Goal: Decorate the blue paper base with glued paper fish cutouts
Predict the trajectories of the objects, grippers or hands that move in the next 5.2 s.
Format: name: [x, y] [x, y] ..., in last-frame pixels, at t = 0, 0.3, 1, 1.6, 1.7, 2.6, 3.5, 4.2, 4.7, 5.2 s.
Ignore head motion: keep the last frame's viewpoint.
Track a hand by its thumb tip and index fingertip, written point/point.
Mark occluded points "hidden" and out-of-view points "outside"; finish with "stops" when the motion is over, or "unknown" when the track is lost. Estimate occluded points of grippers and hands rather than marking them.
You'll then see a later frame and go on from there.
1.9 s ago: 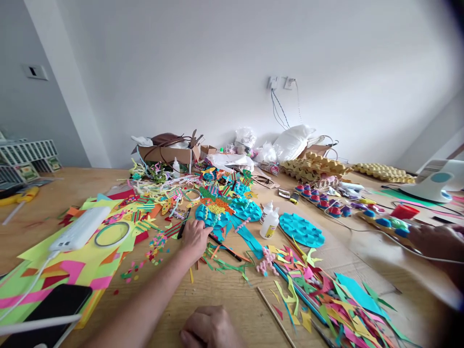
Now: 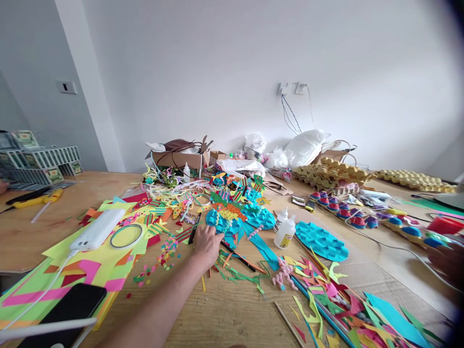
thin wooden stick: [291, 329] [291, 329] outside [328, 340] [328, 337] [335, 334] stops

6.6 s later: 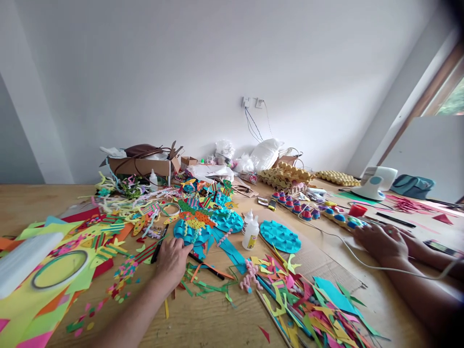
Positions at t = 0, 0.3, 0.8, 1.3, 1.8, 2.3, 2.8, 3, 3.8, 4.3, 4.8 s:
right hand: [308, 290]/[298, 320] [393, 224]/[385, 259] [391, 231]/[389, 232] [384, 231]/[381, 228] [372, 228]/[365, 250] [327, 254]/[329, 297] outside [189, 321]/[179, 322] [201, 245]/[198, 237] [201, 242]/[198, 238] [198, 240]/[197, 234]

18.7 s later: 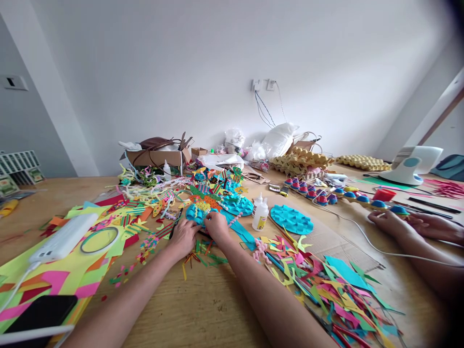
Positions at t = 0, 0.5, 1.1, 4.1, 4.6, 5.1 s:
green paper fish cutout: hidden hidden hidden [141, 207] [138, 204] [155, 200]
left hand: [194, 234]/[202, 228] [189, 233]/[199, 230] [181, 228]/[192, 222] unknown

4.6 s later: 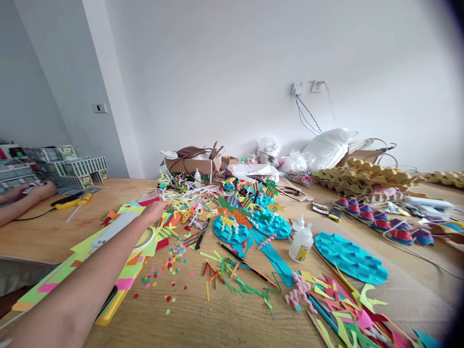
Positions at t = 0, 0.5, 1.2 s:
green paper fish cutout: [170, 208] [185, 208] [230, 302]
left hand: [163, 211]/[170, 208] [181, 220]/[180, 215] [218, 335]/[229, 300]

